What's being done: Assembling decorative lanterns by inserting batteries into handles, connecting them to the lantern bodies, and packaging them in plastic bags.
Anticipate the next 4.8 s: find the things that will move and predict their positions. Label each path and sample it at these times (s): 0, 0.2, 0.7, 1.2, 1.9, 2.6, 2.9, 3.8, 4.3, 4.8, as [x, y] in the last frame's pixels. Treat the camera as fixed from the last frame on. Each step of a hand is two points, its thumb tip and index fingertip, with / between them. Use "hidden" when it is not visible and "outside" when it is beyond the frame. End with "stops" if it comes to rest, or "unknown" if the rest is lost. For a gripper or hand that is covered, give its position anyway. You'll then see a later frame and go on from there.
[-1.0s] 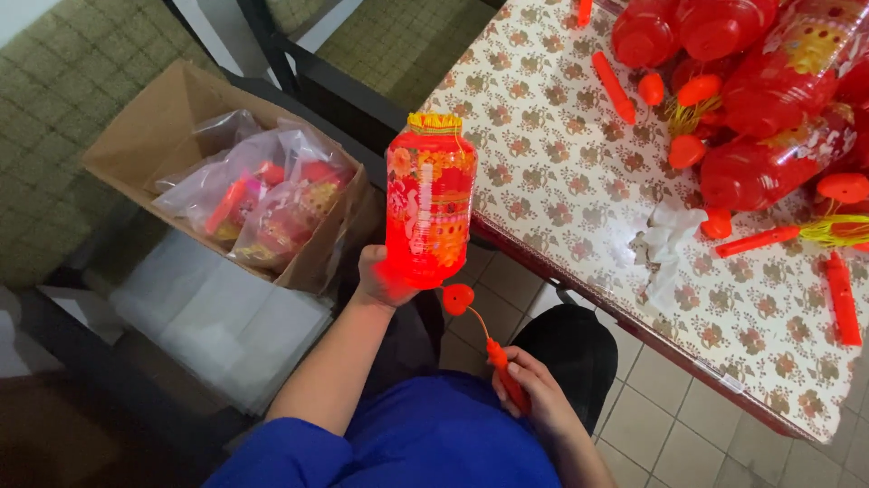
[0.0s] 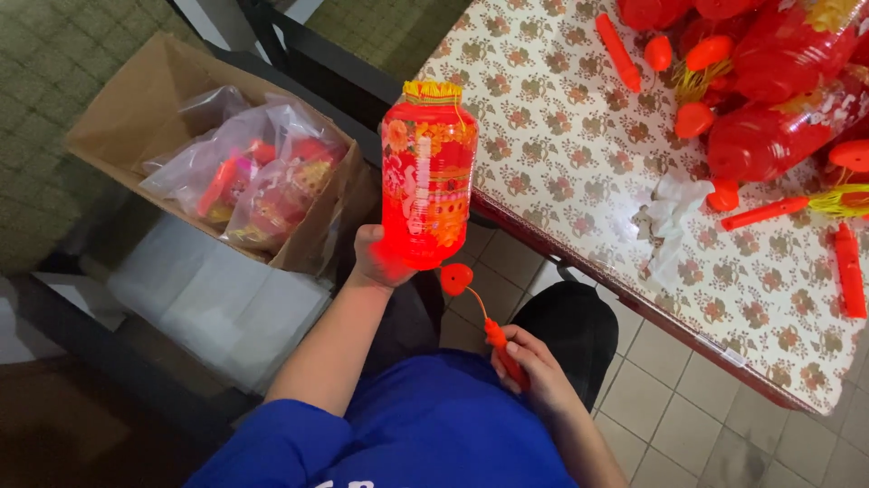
red plastic lantern with heart charm: [428, 178] [428, 176] [432, 177] [457, 159] [549, 78] [516, 90] stops
orange-red lantern handle tube: [509, 361] [509, 358] [510, 358] [522, 350] [604, 296] [577, 298] [582, 275] [602, 266] [603, 268] [611, 267]
small orange-red handle cap: [493, 328] [492, 326] [493, 325] [515, 319] [619, 252] [590, 249] [593, 235] [607, 220] stops
left hand: [383, 226]/[431, 189] [383, 226]/[431, 189] [386, 227]/[434, 192] [409, 212]/[457, 185] [569, 75]/[511, 81] [590, 252]/[601, 246] [596, 250]/[593, 236] [603, 229]/[599, 215] [612, 230]/[601, 220] [615, 226]/[598, 218]
right hand: [506, 344]/[487, 347] [506, 342]/[487, 346] [514, 333]/[487, 345] [530, 327]/[500, 342] [629, 266]/[580, 289] [583, 286]/[556, 286] [569, 281]/[578, 260] [605, 277]/[598, 264] [622, 274]/[596, 277] [603, 273]/[608, 267]

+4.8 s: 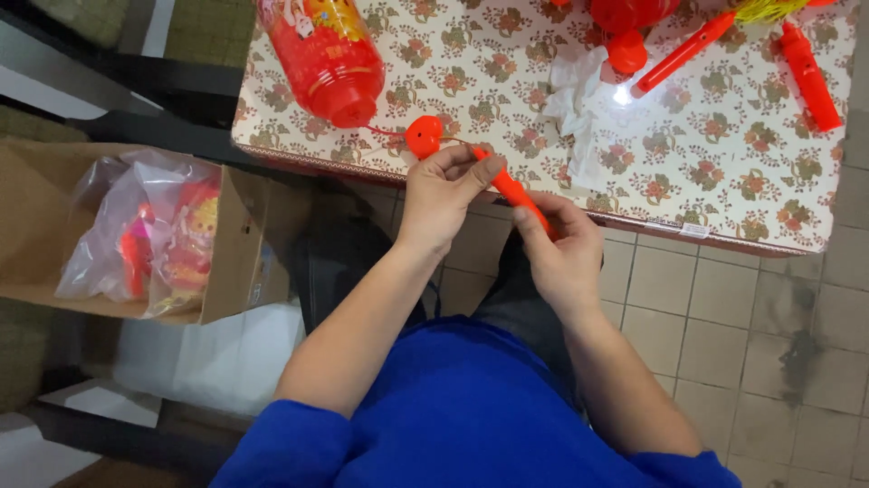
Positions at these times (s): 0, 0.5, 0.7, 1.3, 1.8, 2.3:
orange-red lantern handle tube: [520, 198] [555, 196] [564, 191] [518, 209] [509, 219] [488, 224]
small orange-red handle cap: [482, 156] [509, 141] [519, 145] [503, 154] stops
blue and silver batteries: hidden hidden hidden [462, 229] [456, 232] [449, 262]
left hand: [500, 155]/[490, 148] [505, 140]/[506, 143] [506, 156]/[504, 152] [460, 193]/[495, 198] [446, 191]/[490, 201] [458, 197]/[492, 208]
right hand: [512, 208]/[520, 197] [549, 201]/[553, 190] [564, 199]/[562, 185] [499, 213]/[510, 193] [494, 224]/[500, 202] [476, 226]/[481, 209]

